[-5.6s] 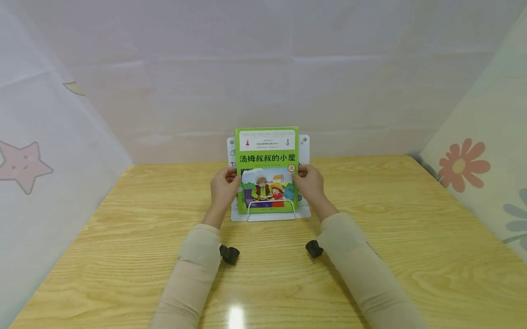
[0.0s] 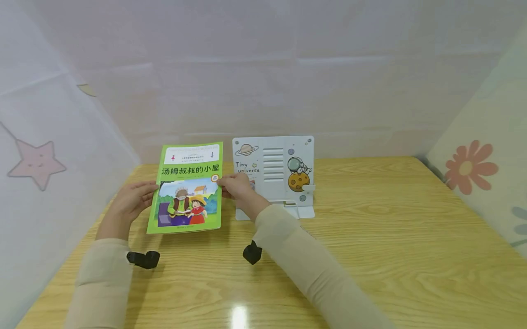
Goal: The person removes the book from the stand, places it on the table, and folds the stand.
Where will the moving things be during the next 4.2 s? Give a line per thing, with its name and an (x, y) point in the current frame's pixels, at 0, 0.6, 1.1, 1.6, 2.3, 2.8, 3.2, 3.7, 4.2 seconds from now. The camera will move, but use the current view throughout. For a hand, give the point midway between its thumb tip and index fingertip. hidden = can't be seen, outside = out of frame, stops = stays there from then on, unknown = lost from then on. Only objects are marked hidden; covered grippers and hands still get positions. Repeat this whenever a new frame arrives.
green illustrated book: hidden (182, 199) (182, 203) (182, 207) (184, 210) stops

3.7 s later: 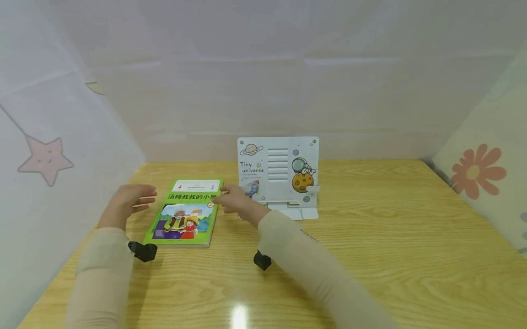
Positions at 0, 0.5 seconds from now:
left hand: (160, 188) (172, 173)

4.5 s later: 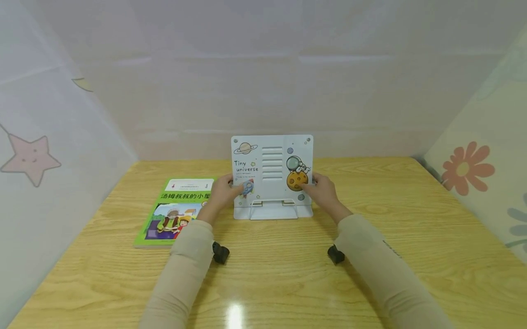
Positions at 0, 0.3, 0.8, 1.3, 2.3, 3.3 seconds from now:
white folding book stand with space drawings: (273, 176) (272, 177) (272, 179) (271, 182) (270, 186) (273, 193)
left hand: (248, 184) (247, 186) (246, 192) (247, 198) (250, 207) (269, 223)
right hand: (310, 181) (311, 180) (313, 179) (312, 176) (306, 171) (295, 167)

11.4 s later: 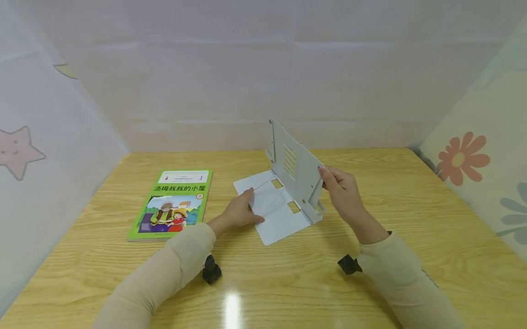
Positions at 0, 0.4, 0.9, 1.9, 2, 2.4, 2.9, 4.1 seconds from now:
white folding book stand with space drawings: (286, 187) (285, 187) (286, 188) (280, 191) (279, 192) (274, 194) (270, 194) (265, 196)
left hand: (263, 204) (264, 204) (263, 204) (262, 202) (263, 198) (260, 161) (260, 161) (239, 190)
right hand: (324, 168) (325, 168) (324, 167) (301, 179) (298, 180) (290, 186) (277, 195) (249, 225)

